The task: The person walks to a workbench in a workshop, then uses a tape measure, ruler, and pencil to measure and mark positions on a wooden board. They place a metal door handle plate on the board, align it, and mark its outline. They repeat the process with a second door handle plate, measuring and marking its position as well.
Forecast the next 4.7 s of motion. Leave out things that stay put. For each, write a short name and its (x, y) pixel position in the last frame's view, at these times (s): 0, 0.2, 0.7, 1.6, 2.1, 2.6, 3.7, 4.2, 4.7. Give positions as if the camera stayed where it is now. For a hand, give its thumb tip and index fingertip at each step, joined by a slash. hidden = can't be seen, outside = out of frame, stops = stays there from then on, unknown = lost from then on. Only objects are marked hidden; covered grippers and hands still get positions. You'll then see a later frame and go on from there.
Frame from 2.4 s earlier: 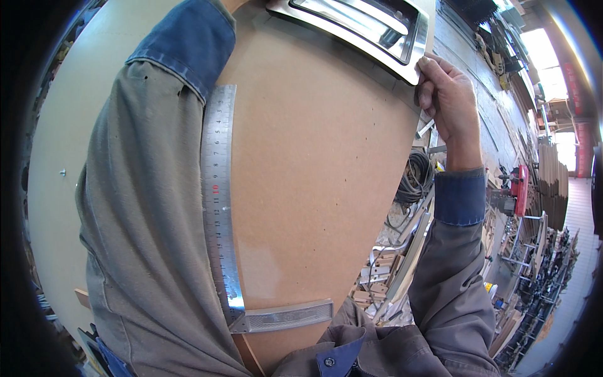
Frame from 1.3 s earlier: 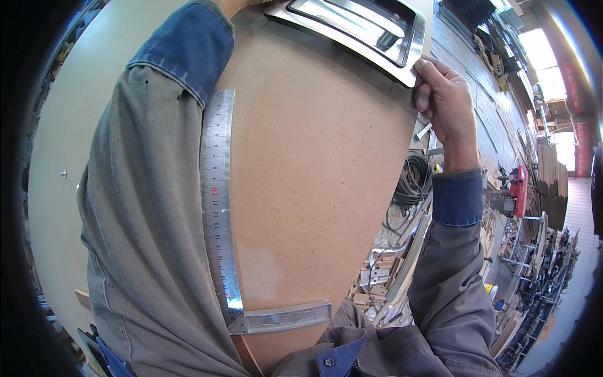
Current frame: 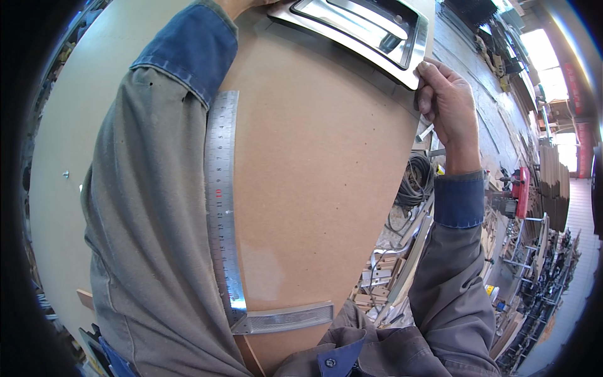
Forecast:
steel door handle plate: (362, 25) (364, 27) (355, 24) (361, 18) (361, 19) (361, 23) (367, 25) (372, 28) (377, 29)
L-shaped steel square ruler: (220, 226) (220, 226) (220, 226) (230, 228) (345, 219) (388, 220) (441, 110) (442, 102) (437, 104)
right hand: (422, 64)/(413, 67) (426, 62)/(416, 66) (428, 62)/(414, 63) (226, 192)/(263, 156) (338, 221)/(356, 173) (379, 199)/(390, 168) (456, 122)/(447, 97) (460, 111)/(445, 89) (451, 110)/(439, 89)

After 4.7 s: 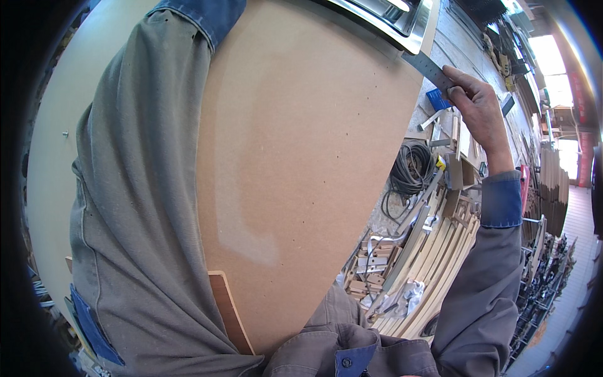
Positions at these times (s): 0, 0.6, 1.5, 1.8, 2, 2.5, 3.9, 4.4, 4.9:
steel door handle plate: (383, 8) (379, 8) (377, 8) (377, 7) (376, 7) (374, 6) outside stops
L-shaped steel square ruler: (440, 79) (440, 79) (438, 79) (439, 80) (438, 79) (438, 79) hidden (347, 260) (374, 221)
right hand: (454, 88)/(442, 68) (454, 89)/(442, 68) (453, 88)/(442, 69) (454, 89)/(443, 68) (453, 89)/(443, 68) (453, 89)/(442, 69) (343, 289)/(343, 287) (353, 269)/(353, 266) (377, 227)/(376, 219)

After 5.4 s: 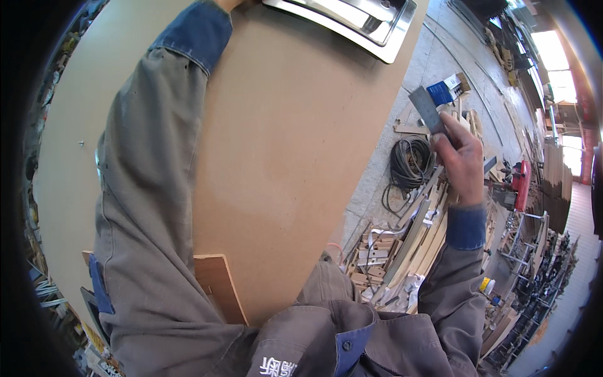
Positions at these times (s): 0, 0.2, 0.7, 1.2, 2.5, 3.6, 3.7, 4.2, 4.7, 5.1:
steel door handle plate: (351, 13) (366, 16) (374, 19) (369, 25) (382, 20) (368, 11) (366, 10) (362, 11) (356, 11) (354, 12)
L-shaped steel square ruler: (434, 121) (430, 104) (425, 86) stops
right hand: (437, 137)/(439, 115) (434, 121)/(434, 101) (426, 96)/(427, 75) (422, 97)/(423, 77) (425, 98)/(428, 77) (428, 101)/(431, 80) (428, 100)/(430, 78) (426, 101)/(428, 81) stops

